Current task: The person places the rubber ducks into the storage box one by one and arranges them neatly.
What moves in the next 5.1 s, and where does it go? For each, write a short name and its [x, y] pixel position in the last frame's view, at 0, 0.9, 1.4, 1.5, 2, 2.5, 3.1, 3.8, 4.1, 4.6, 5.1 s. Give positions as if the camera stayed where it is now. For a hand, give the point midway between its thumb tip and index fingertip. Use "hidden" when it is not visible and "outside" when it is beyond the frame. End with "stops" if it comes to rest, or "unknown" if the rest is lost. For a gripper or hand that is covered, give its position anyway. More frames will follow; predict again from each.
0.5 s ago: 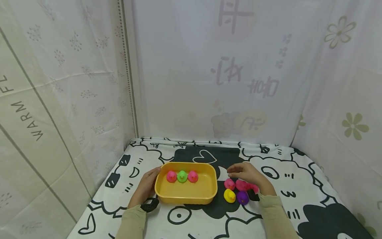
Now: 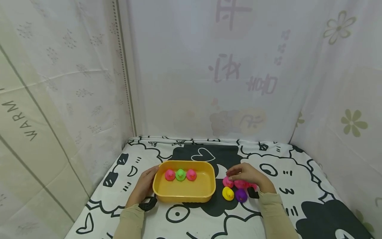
pink rubber duck: [228, 182] [228, 180] [227, 178] [227, 177] [227, 174] [225, 167] [216, 161] [204, 171] [202, 175] stops
right hand: [224, 178] [223, 178] [223, 175] [222, 175] [222, 172] [221, 165] [212, 159] [199, 170] [197, 174] stops

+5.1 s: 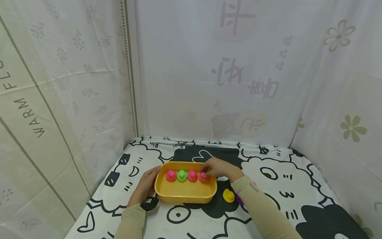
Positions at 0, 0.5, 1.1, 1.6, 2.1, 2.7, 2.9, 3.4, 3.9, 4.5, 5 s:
right hand: [197, 176] [197, 176] [197, 176] [197, 175] [201, 172] [219, 169] [225, 171] [233, 177] [236, 183] stops

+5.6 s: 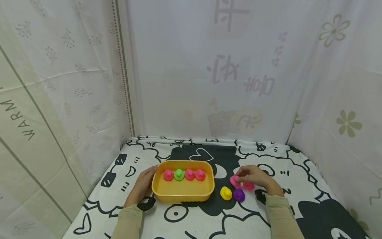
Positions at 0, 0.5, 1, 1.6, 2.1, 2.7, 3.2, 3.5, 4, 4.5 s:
pink rubber duck: [235, 181] [234, 182] [234, 181] [233, 175] [231, 171] [213, 163] [188, 170] [176, 178] [168, 186] [167, 188]
right hand: [232, 180] [230, 182] [230, 179] [228, 173] [227, 169] [208, 162] [183, 169] [169, 176] [161, 185] [160, 187]

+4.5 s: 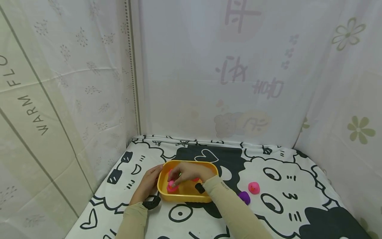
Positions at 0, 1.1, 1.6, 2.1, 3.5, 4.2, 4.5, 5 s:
right hand: [165, 186] [166, 186] [170, 183] [182, 179] [238, 175] [246, 179] [245, 180] [249, 180]

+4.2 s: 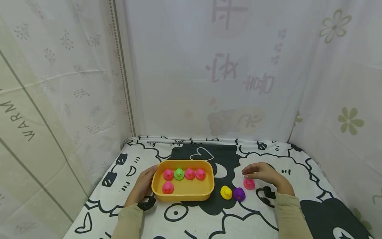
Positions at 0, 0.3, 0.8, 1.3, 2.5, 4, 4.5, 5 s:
pink rubber duck: [249, 183] [249, 183] [249, 182] [248, 182] [247, 181] [238, 172] [228, 165] [204, 170]
right hand: [240, 176] [239, 177] [244, 176] [244, 182] [242, 177] [235, 169] [223, 163] [197, 169]

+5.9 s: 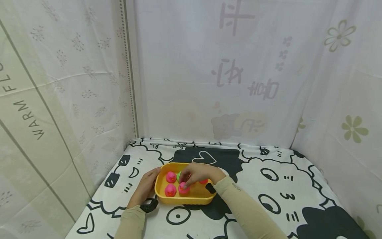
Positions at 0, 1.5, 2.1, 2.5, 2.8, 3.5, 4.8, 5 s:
right hand: [177, 186] [176, 187] [187, 181] [203, 177] [218, 179] [225, 184] [224, 197] [224, 198]

